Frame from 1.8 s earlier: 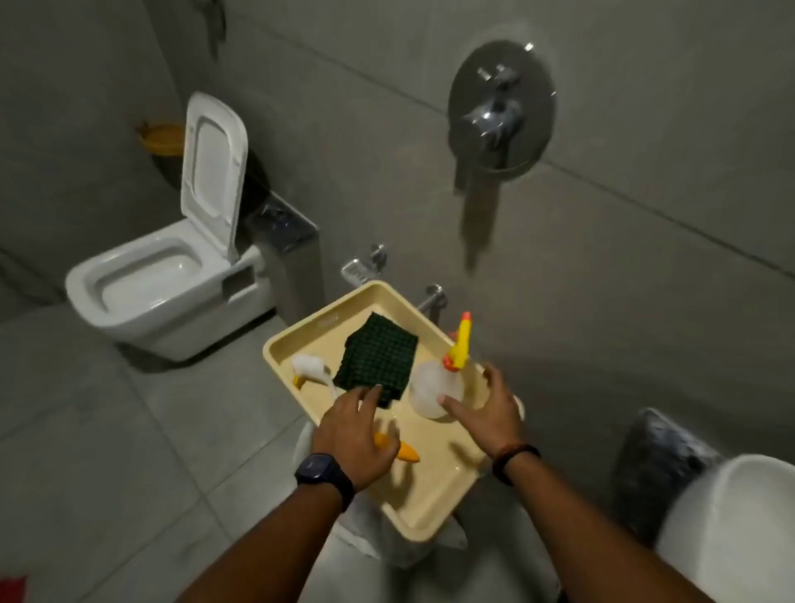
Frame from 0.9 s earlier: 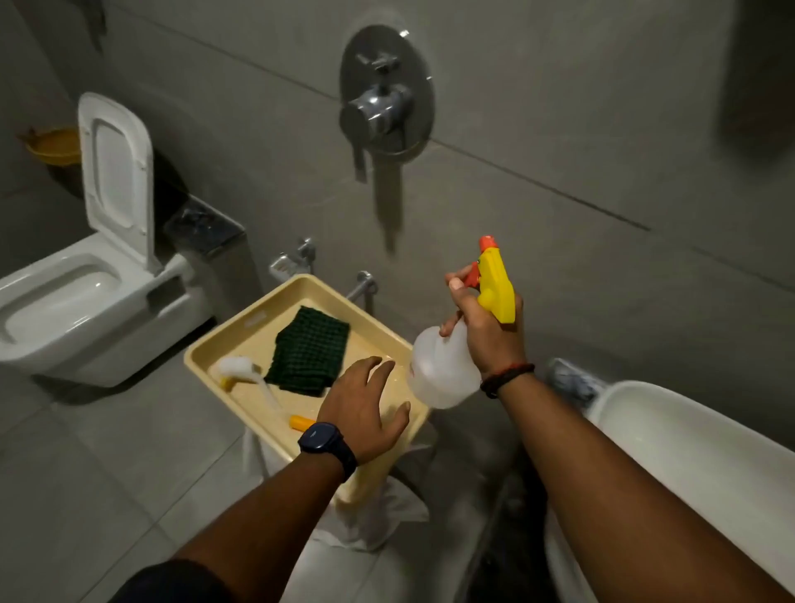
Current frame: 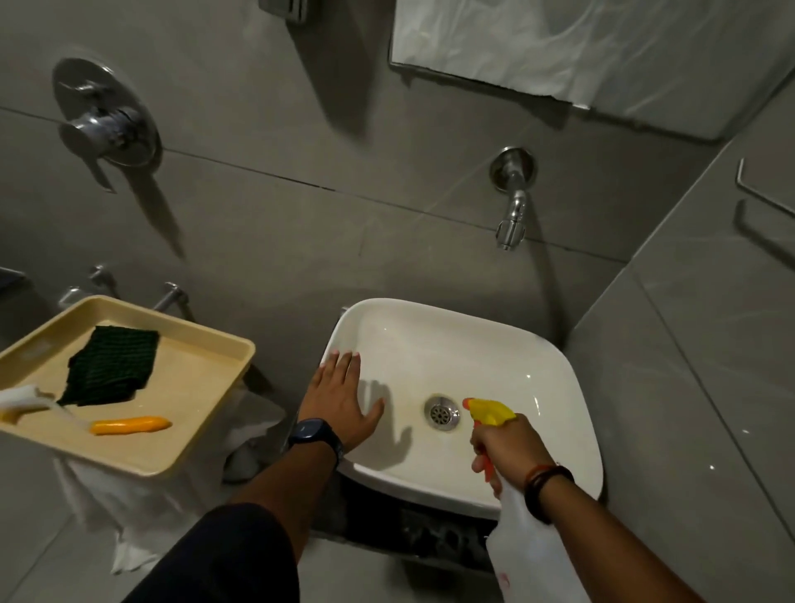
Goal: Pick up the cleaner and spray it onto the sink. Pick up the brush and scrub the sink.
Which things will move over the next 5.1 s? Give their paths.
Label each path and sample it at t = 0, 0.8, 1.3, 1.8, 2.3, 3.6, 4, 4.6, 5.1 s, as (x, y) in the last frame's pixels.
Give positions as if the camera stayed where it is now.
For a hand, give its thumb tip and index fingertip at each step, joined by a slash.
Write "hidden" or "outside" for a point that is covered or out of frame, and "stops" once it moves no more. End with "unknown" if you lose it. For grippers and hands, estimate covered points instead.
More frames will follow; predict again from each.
white spray bottle with yellow trigger head: (524, 522) (520, 510) (515, 486) (253, 347) (168, 355) (175, 362) stops
white scrub brush with orange handle: (82, 421) (82, 421) (82, 421) (82, 421) (82, 421) (162, 354) (452, 381) (487, 402) (454, 399)
left hand: (381, 395)/(353, 351) (383, 398)/(354, 352) (379, 394)/(355, 353) (183, 384)/(163, 365) (84, 407)/(39, 391) (140, 376)/(97, 336) (354, 399)/(328, 348) (378, 389)/(343, 340) (376, 386)/(344, 339)
right hand: (481, 436)/(461, 412) (485, 423)/(469, 398) (477, 398)/(464, 371) (229, 300)/(223, 274) (135, 324)/(148, 301) (170, 366)/(183, 390) (462, 386)/(480, 428) (490, 401)/(515, 417) (461, 396)/(485, 411)

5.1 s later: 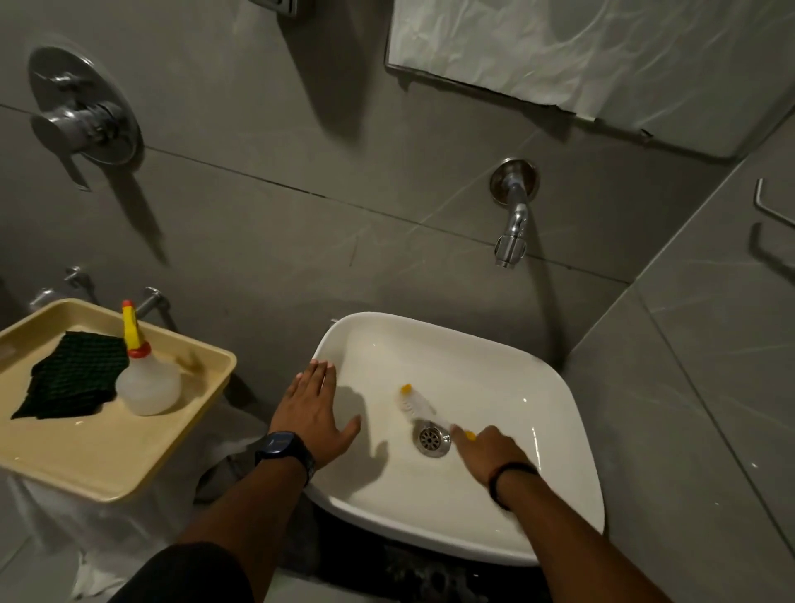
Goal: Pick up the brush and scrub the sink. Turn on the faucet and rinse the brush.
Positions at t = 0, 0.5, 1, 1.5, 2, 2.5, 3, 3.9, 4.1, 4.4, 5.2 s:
white scrub brush with orange handle: (445, 425) (437, 479) (450, 423) (428, 459) (467, 472) (517, 459) (455, 436) (561, 385) (556, 376) (537, 366) (544, 359)
left hand: (360, 409)/(329, 356) (359, 413)/(330, 360) (359, 415)/(338, 364) (359, 418)/(337, 365) (358, 419)/(337, 366) (359, 420)/(338, 367) (374, 426)/(354, 372) (459, 265)/(453, 264) (489, 231)/(507, 246) (498, 231)/(522, 246) (529, 243)/(517, 218)
right hand: (452, 423)/(478, 439) (452, 475)/(479, 492) (455, 421)/(484, 438) (437, 459)/(467, 476) (486, 466)/(505, 502) (528, 454)/(544, 487) (461, 434)/(490, 454) (559, 382)/(578, 440) (557, 376)/(570, 430) (544, 371)/(548, 418) (551, 369)/(575, 434)

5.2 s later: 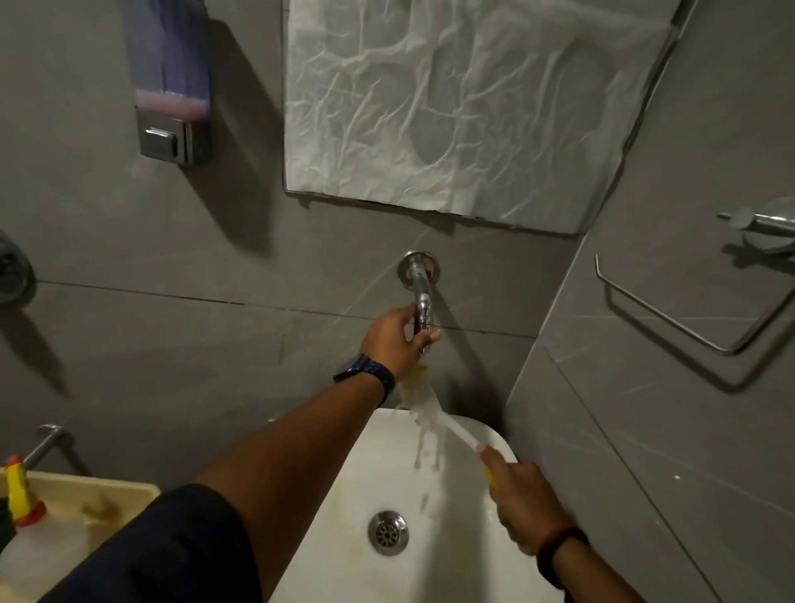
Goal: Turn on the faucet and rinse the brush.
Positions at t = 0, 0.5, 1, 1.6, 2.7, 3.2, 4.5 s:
white scrub brush with orange handle: (467, 439) (465, 447) (478, 449) (461, 452) (467, 449) (472, 455) outside
left hand: (437, 328)/(423, 305) (435, 329)/(428, 305) (439, 331)/(426, 312) (442, 327)/(430, 281) (440, 332)/(428, 281) (440, 334)/(427, 282) outside
right hand: (478, 443)/(509, 508) (474, 454)/(507, 514) (486, 444)/(498, 506) (471, 456)/(507, 510) (479, 449)/(516, 500) (485, 458)/(524, 502) outside

